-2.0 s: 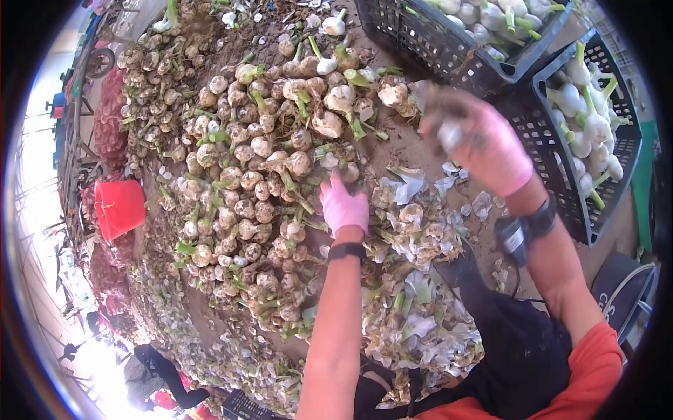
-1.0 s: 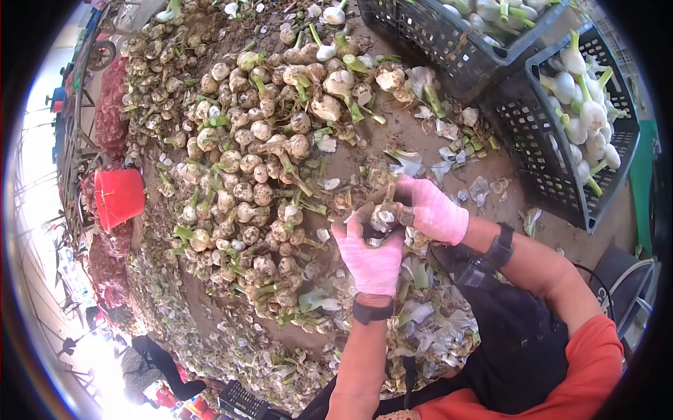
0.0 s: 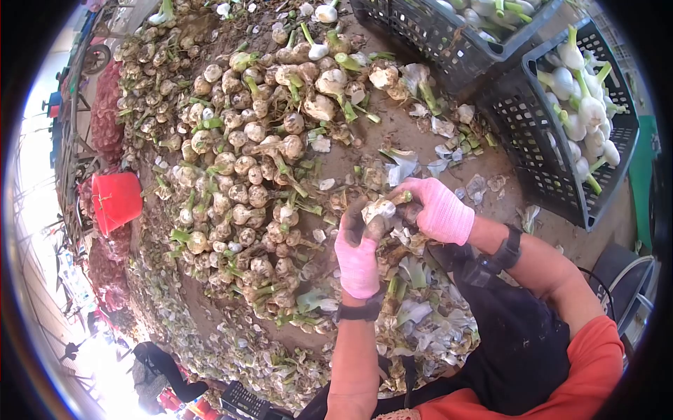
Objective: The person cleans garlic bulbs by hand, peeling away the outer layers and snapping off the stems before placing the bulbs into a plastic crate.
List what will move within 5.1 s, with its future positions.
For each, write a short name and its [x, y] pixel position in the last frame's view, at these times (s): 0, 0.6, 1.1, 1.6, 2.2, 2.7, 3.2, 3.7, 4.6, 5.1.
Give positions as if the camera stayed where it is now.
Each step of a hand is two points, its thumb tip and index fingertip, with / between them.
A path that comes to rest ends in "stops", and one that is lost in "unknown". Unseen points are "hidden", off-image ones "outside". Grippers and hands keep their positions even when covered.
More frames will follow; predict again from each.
small garlic bulb with thin stem: [379, 212] [396, 229] [391, 231] [385, 233] [371, 241] [386, 251] [376, 234] [395, 75] hidden hidden
round garlic bulb with green stem: hidden hidden hidden hidden hidden hidden hidden [259, 265] [353, 234] [364, 237]
left hand: [379, 219]/[369, 201] [377, 224]/[384, 213] [390, 243]/[382, 217] [387, 236]/[384, 222] [368, 250]/[371, 230] [386, 252]/[386, 238] [392, 241]/[368, 219] [271, 269]/[247, 260] [369, 261]/[331, 221] [392, 243]/[344, 224]
right hand: [406, 210]/[390, 199] [417, 200]/[396, 192] [430, 202]/[398, 187] [409, 233]/[401, 221] [401, 240]/[387, 226] [404, 234]/[396, 219] [405, 244]/[376, 213] [427, 101]/[400, 92] [368, 226]/[362, 203] [363, 220]/[355, 211]

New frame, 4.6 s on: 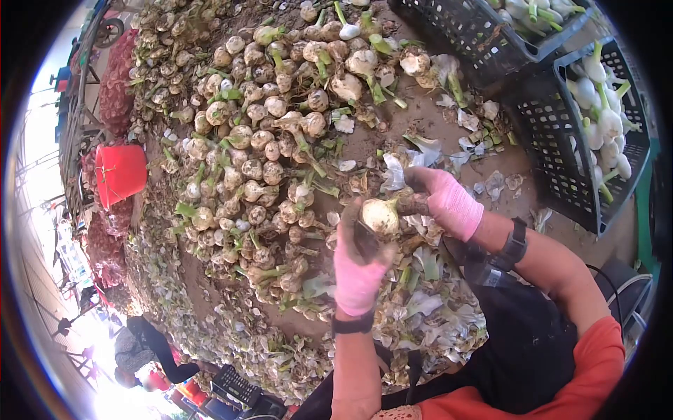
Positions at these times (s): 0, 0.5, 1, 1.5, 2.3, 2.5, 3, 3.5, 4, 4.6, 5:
round garlic bulb with green stem: [380, 216] [392, 220] [389, 215] [383, 227] [416, 235] [412, 235] [414, 240] [411, 224] hidden hidden hidden
garlic bulb with long stem: hidden [341, 241] [341, 241] [341, 241] [341, 241] [341, 241] [341, 241] [341, 241] [338, 241] [385, 228] [398, 226]
left hand: [397, 245]/[357, 201] [418, 229]/[371, 205] [393, 225]/[378, 203] [400, 226]/[371, 211] [426, 258]/[398, 218] [415, 250]/[401, 219] [403, 252]/[386, 213] [389, 220]/[388, 215] [349, 243]/[325, 228] [400, 239]/[366, 219] [411, 239]/[379, 218]
right hand: [396, 209]/[389, 185] [395, 200]/[383, 192] [408, 201]/[394, 183] [418, 211]/[402, 191] [436, 203]/[414, 177] [428, 213]/[412, 200] [444, 208]/[414, 187] [423, 241]/[404, 198] [612, 184]/[599, 113] [401, 223]/[393, 211] [398, 211]/[393, 209]

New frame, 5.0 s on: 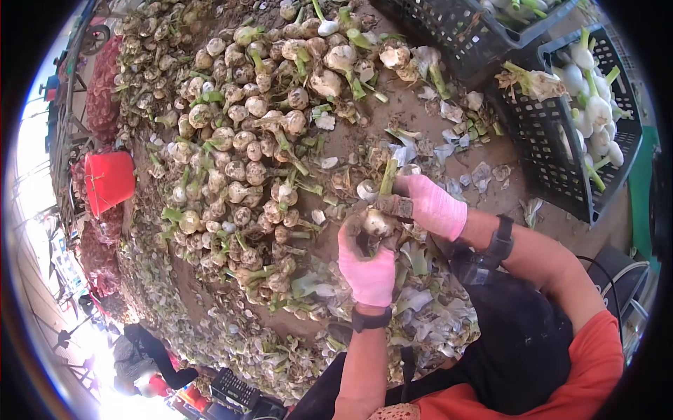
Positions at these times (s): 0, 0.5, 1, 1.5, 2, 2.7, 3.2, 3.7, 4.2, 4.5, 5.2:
garlic bulb with long stem: [376, 222] [376, 218] [369, 239] [372, 228] [329, 230] [379, 229] [340, 223] [353, 227] [343, 221] [381, 206] hidden
garlic bulb with thick green stem: [284, 193] [284, 193] [284, 193] [284, 193] [284, 193] [284, 193] [284, 193] [284, 193] [284, 193] [284, 193] [306, 197]
left hand: [395, 234]/[360, 214] [381, 231]/[361, 208] [330, 225]/[365, 213] [373, 225]/[353, 216] [303, 229]/[312, 220] [380, 229]/[376, 219] [315, 226]/[324, 206] [369, 225]/[366, 205] [329, 218]/[338, 203] [356, 216]/[349, 196] [320, 198]/[294, 188]
right hand: [378, 207]/[374, 205] [390, 202]/[381, 200] [398, 228]/[381, 220] [391, 221]/[380, 206] [407, 232]/[388, 225] [402, 232]/[401, 220] [417, 246]/[411, 242] [384, 222]/[374, 205] [396, 254]/[386, 244] [382, 226]/[369, 196] [380, 187]/[374, 177]

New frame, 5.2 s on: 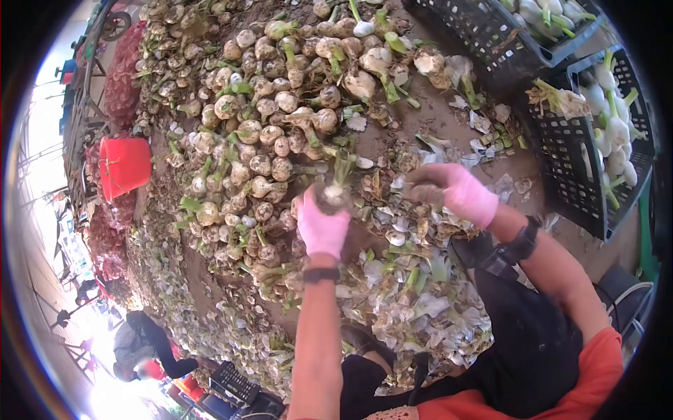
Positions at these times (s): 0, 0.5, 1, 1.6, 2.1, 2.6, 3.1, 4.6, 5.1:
garlic bulb with thick green stem: [334, 196] [401, 224] [403, 225] [394, 227] [413, 243] [429, 258] [414, 243] [604, 140] [604, 140]
garlic bulb with long green stem: [304, 209] [304, 209] [304, 209] [304, 209] [304, 209] [304, 209] [304, 209] [378, 212] [408, 218]
left hand: [349, 199]/[322, 186] [419, 231]/[388, 211] [402, 235]/[388, 208] [401, 234]/[388, 214] [428, 260]/[401, 223] [405, 256]/[407, 223] [413, 255]/[387, 215] [397, 215]/[370, 197] [424, 230]/[397, 206]
right hand: [414, 192]/[407, 181] [399, 207]/[391, 190] [427, 206]/[407, 190] [425, 213]/[412, 197] [439, 191]/[424, 171] [430, 213]/[423, 200] [438, 210]/[430, 194] [408, 201]/[401, 182] [415, 206]/[399, 192]

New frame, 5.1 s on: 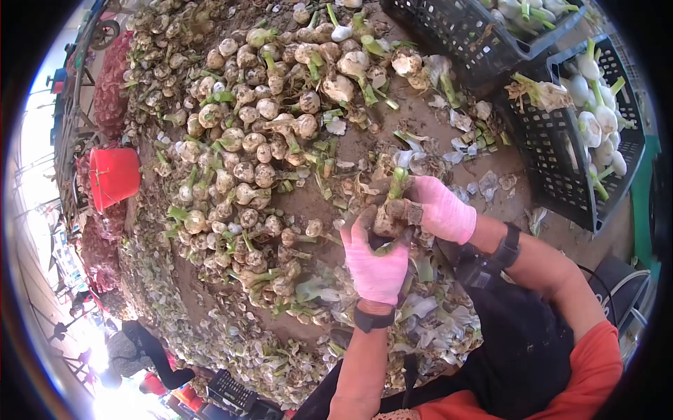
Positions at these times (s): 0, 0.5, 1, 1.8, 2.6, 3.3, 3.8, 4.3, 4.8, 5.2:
garlic bulb with long green stem: [388, 219] [395, 228] [384, 231] [393, 234] [405, 246] [415, 261] [405, 254] hidden hidden hidden
small garlic bulb with slender stem: [313, 227] [313, 227] [313, 227] [313, 227] [313, 227] [313, 227] [313, 227] [313, 227] [323, 232] [374, 235]
left hand: [404, 230]/[376, 208] [367, 228]/[388, 211] [397, 240]/[381, 214] [395, 252]/[386, 219] [399, 265]/[397, 232] [427, 275]/[414, 242] [422, 258]/[398, 236] [505, 222]/[484, 143] [334, 238]/[320, 219] [387, 241]/[368, 221]
right hand: [391, 206]/[377, 193] [409, 207]/[392, 192] [415, 206]/[396, 192] [408, 214]/[399, 209] [426, 204]/[413, 197] [420, 213]/[411, 204] [416, 229]/[406, 220] [423, 204]/[416, 196] [413, 221]/[402, 212] [373, 236]/[369, 215]

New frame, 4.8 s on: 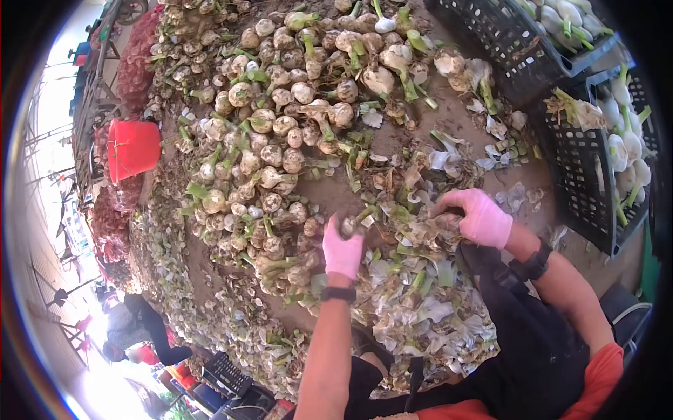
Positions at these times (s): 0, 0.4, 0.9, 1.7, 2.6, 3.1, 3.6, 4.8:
small garlic bulb with slender stem: [349, 225] [407, 234] [413, 236] [414, 231] [417, 236] [418, 254] [436, 262] [471, 80]
small dirty garlic bulb: hidden hidden hidden [324, 226] [324, 226] [324, 226] [324, 226] [310, 226]
left hand: [359, 232]/[346, 211] [417, 241]/[399, 218] [429, 242]/[406, 222] [421, 237]/[408, 220] [410, 247]/[418, 226] [395, 245]/[427, 240] [429, 275]/[432, 249] [322, 242]/[317, 221]
right hand: [444, 223]/[434, 213] [406, 234]/[403, 212] [421, 228]/[413, 222] [442, 227]/[430, 213] [442, 240]/[426, 224] [434, 232]/[425, 215] [461, 210]/[445, 194] [502, 113]/[481, 98]

